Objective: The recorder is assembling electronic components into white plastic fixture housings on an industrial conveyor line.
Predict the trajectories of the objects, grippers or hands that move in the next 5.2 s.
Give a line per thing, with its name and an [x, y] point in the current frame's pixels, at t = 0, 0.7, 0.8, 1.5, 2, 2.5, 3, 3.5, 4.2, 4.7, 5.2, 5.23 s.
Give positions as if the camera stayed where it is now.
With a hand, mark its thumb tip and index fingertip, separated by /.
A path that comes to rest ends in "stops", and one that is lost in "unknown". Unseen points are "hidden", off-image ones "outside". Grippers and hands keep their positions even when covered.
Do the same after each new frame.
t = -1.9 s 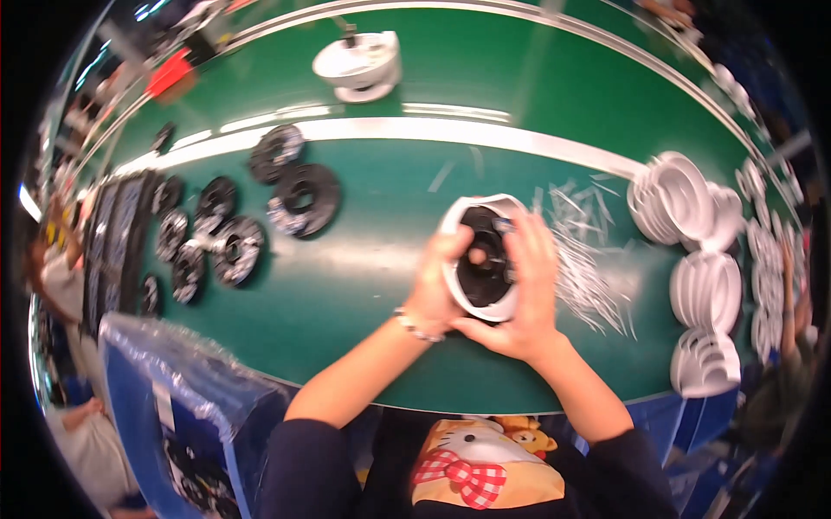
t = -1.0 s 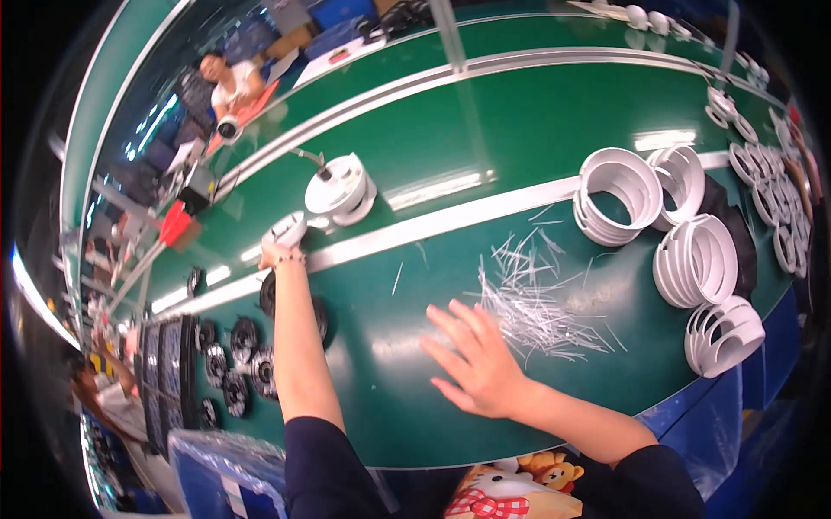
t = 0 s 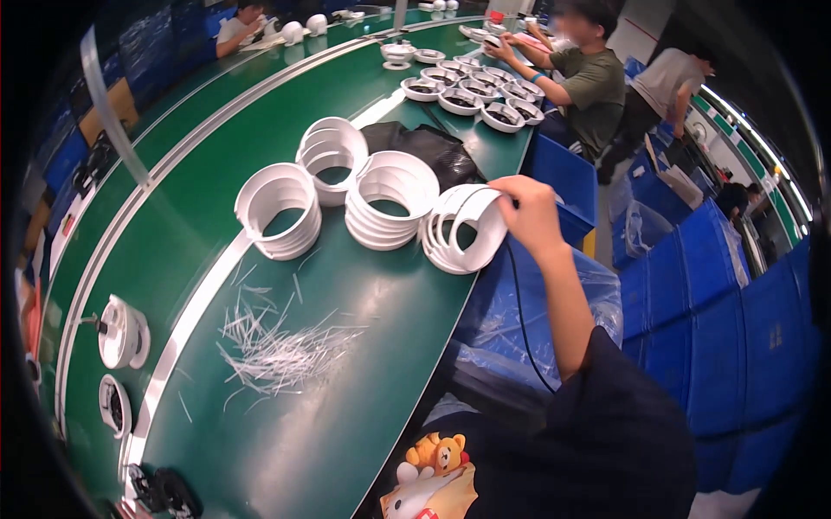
white plastic ring housing: [475, 228] [310, 454] [305, 457] [261, 461] [231, 418] [232, 450] [241, 444] [249, 439] [176, 393] [119, 362] [147, 278] [147, 278]
black disc with circuit board: hidden [177, 488] [191, 486] [211, 484] [225, 432] [232, 447] [240, 445] [248, 439] [178, 394] [118, 361] [148, 279] [148, 279]
white plastic ring housing: [275, 201] [275, 201] [275, 201] [275, 201] [275, 201] [275, 201] [275, 201] [275, 201] [275, 201] [280, 201] [288, 453] [290, 451]
right hand: [502, 195]/[496, 183] [280, 425]/[266, 418] [282, 429]/[268, 419] [298, 486]/[219, 430] [257, 458]/[208, 363] [268, 484]/[204, 401] [274, 479]/[200, 409] [280, 479]/[198, 411] [229, 389]/[201, 327] [306, 225]/[300, 221] [332, 490]/[322, 482] [332, 490]/[322, 482]

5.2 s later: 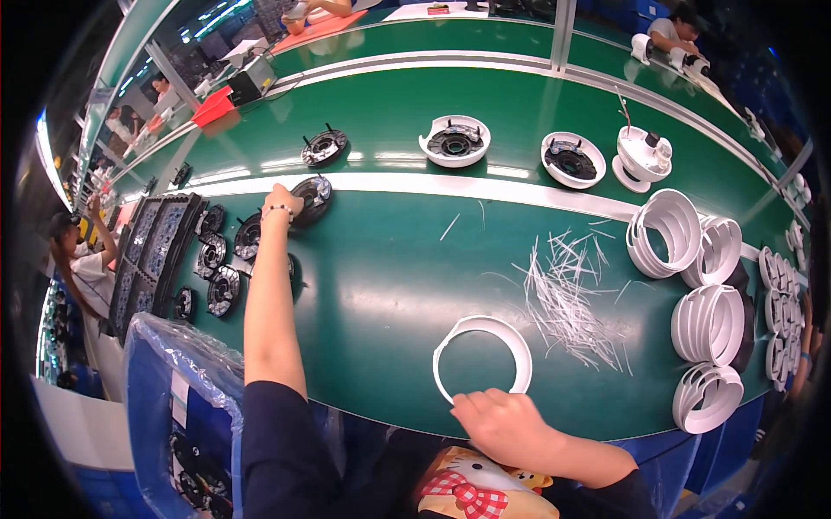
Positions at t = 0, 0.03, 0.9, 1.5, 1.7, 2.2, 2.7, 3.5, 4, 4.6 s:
white plastic ring housing: [482, 362] [482, 361] [516, 275] [493, 298] [486, 302] [481, 313] [513, 249] [458, 128] [470, 131] [470, 131]
black disc with circuit board: [309, 201] [312, 201] [447, 255] [484, 299] [482, 302] [479, 316] [506, 254] [459, 127] [470, 131] [470, 131]
white plastic ring housing: [670, 230] [670, 230] [670, 230] [670, 230] [670, 230] [670, 230] [670, 230] [669, 227] [652, 245] [477, 370]
black disc with circuit board: [325, 147] [325, 147] [325, 147] [325, 147] [325, 147] [325, 147] [325, 147] [325, 147] [385, 148] [391, 190]
left hand: [298, 199]/[279, 186] [303, 199]/[282, 187] [427, 243]/[425, 230] [436, 259]/[485, 262] [439, 260]/[489, 266] [420, 261]/[489, 280] [445, 216]/[480, 220] [400, 117]/[409, 126] [371, 132]/[352, 120] [374, 198]/[371, 191]
right hand: [461, 416]/[467, 404] [457, 414]/[463, 403] [482, 331]/[549, 239] [458, 355]/[535, 255] [453, 356]/[518, 264] [465, 368]/[501, 267] [474, 330]/[541, 256] [648, 261]/[650, 257] [634, 293]/[636, 287] [478, 419]/[470, 338]

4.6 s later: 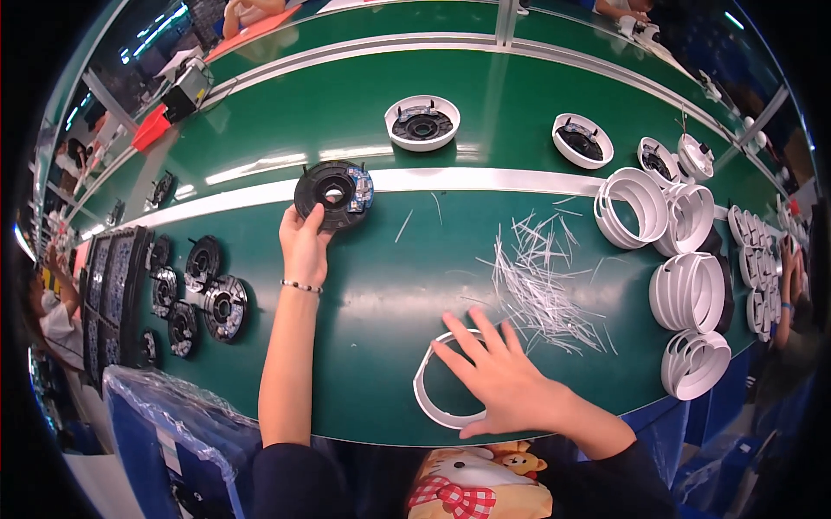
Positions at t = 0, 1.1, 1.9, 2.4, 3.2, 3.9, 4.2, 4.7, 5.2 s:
white plastic ring housing: [457, 379] [461, 301] [443, 309] [459, 257] [411, 133] stops
black disc with circuit board: [334, 196] [443, 308] [446, 309] [466, 262] [411, 134] stops
white plastic ring housing: [635, 205] [635, 205] [635, 205] [635, 205] [649, 210] [446, 370] [447, 362] [483, 283] [473, 302]
black disc with circuit board: [225, 308] [225, 308] [225, 308] [225, 308] [225, 308] [307, 288] [373, 252] [470, 286] [467, 299]
left hand: [318, 203]/[315, 196] [406, 261]/[453, 264] [371, 254]/[453, 262] [414, 230]/[440, 219] [310, 141]/[307, 124] [306, 276]/[300, 242] [370, 228]/[369, 206] [408, 241]/[456, 234] [417, 247]/[464, 248]
right hand: [467, 423]/[444, 344] [446, 360]/[495, 239] [429, 362]/[469, 253] [430, 313]/[496, 237] [646, 230]/[647, 227] [439, 417]/[425, 365] [459, 395]/[453, 304] [450, 334]/[508, 225] [454, 358]/[488, 252]

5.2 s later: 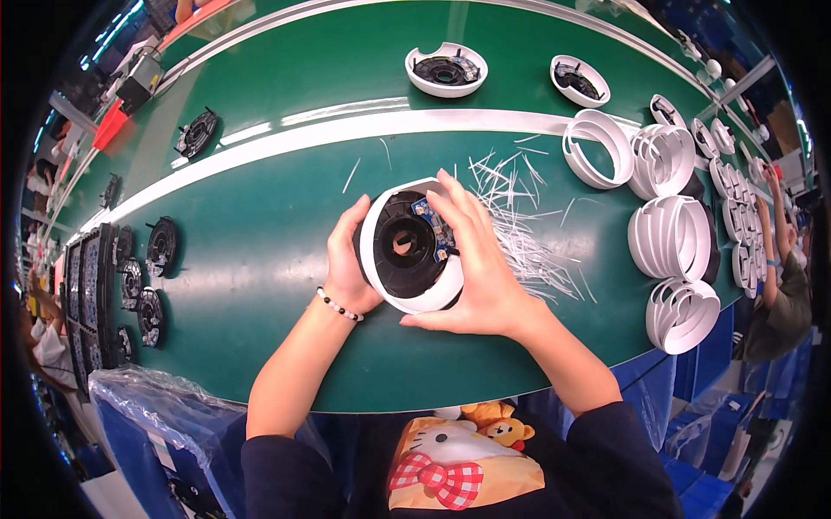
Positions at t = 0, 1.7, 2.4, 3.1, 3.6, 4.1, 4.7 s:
white plastic ring housing: [413, 247] [346, 55] [578, 77] stops
black disc with circuit board: [406, 244] [346, 56] [578, 77] stops
white plastic ring housing: [600, 147] [599, 152] [417, 318] [422, 218] [415, 231] [391, 257] [369, 236]
black disc with circuit board: [197, 134] [197, 134] [266, 112] [370, 215] [381, 239] [386, 257] [364, 233]
left hand: [362, 197]/[414, 193] [334, 66]/[344, 69] [261, 118]/[247, 118] [403, 245]/[393, 194] [342, 198]/[396, 195] [326, 209]/[406, 208] [317, 234]/[380, 195]
right hand: [412, 315]/[436, 193] [593, 185]/[594, 181] [412, 393]/[398, 361] [410, 244]/[470, 173] [400, 288]/[462, 172] [386, 324]/[414, 199] [351, 310]/[429, 193]

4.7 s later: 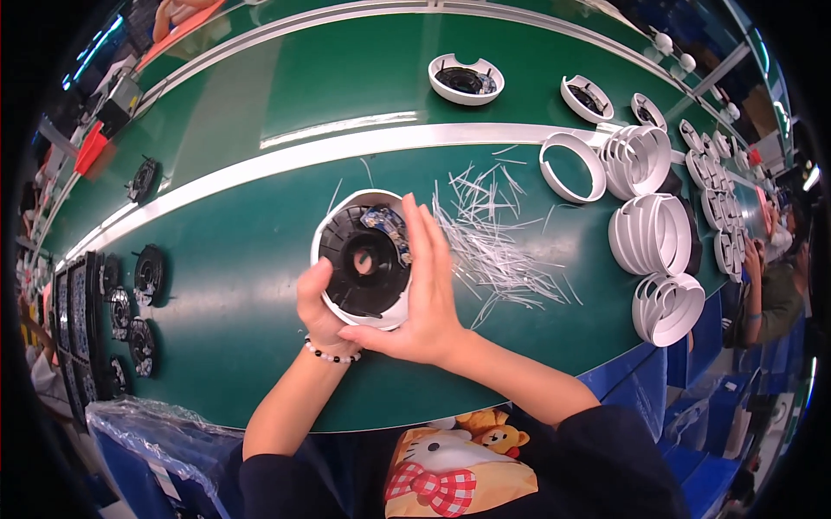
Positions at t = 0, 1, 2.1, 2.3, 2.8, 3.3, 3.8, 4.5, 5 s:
white plastic ring housing: [364, 261] [455, 86] stops
black disc with circuit board: [364, 261] [455, 87] stops
white plastic ring housing: [571, 167] [539, 189] [436, 224] [429, 228] [401, 266] [413, 254] [377, 288] [418, 138] [345, 81]
black disc with circuit board: [148, 274] hidden [404, 222] [407, 229] [389, 276] [376, 271] [373, 285] [430, 141] [343, 83]
left hand: [309, 259]/[368, 215] [165, 196]/[166, 184] [396, 250]/[366, 214] [413, 276]/[359, 203] [335, 235]/[388, 224] [334, 225]/[396, 211] [294, 236]/[395, 227] [321, 132]/[352, 122] [298, 78]/[289, 79]
right hand: [347, 331]/[417, 211] [539, 245]/[540, 237] [405, 278]/[476, 174] [402, 293]/[487, 173] [395, 339]/[460, 187] [397, 326]/[471, 181] [383, 353]/[404, 221] [457, 275]/[529, 184] [638, 335]/[658, 321]

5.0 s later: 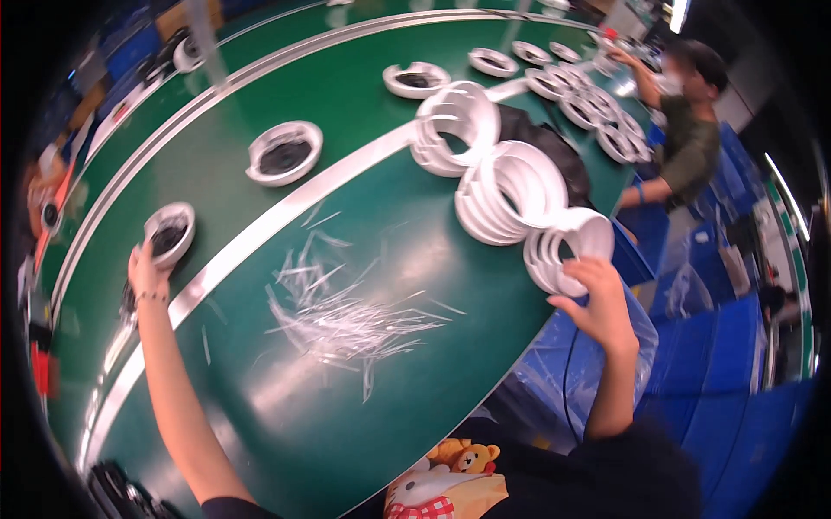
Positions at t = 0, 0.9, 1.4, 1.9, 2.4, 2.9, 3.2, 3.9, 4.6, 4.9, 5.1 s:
white plastic ring housing: [168, 235] [200, 246] stops
black disc with circuit board: [168, 237] [200, 246] stops
white plastic ring housing: [578, 250] [327, 424] [336, 447] [271, 347] [267, 389] [272, 403] [257, 394] [194, 217] [216, 195] stops
black disc with circuit board: [130, 301] [170, 295] [170, 365] [262, 356] [266, 391] [274, 402] [258, 391] [194, 217] [216, 195] stops
white plastic ring housing: hidden [573, 256] [573, 256] [573, 256] [573, 256] [573, 256] [573, 256] [579, 249] [491, 313] [360, 418] [352, 428]
black disc with circuit board: [170, 516] [170, 516] [170, 516] [170, 516] [170, 516] [170, 516] [170, 516] [170, 516] [170, 506] [180, 461] [185, 433]
left hand: [147, 237]/[143, 238] [159, 315]/[156, 307] [180, 398]/[162, 379] [306, 401]/[256, 348] [211, 383]/[245, 352] [198, 409]/[253, 361] [224, 411]/[241, 357] [165, 226]/[157, 234] [170, 507]/outside [178, 470]/[183, 479] [175, 436]/[158, 435]
right hand: [556, 300]/[571, 274] [353, 478]/[353, 470] [381, 477]/[294, 446] [276, 399]/[271, 291] [297, 440]/[247, 335] [315, 448]/[238, 355] [282, 447]/[253, 334] [574, 266]/[581, 241] [507, 377]/[472, 345] [381, 465]/[369, 455] [383, 458]/[309, 400]

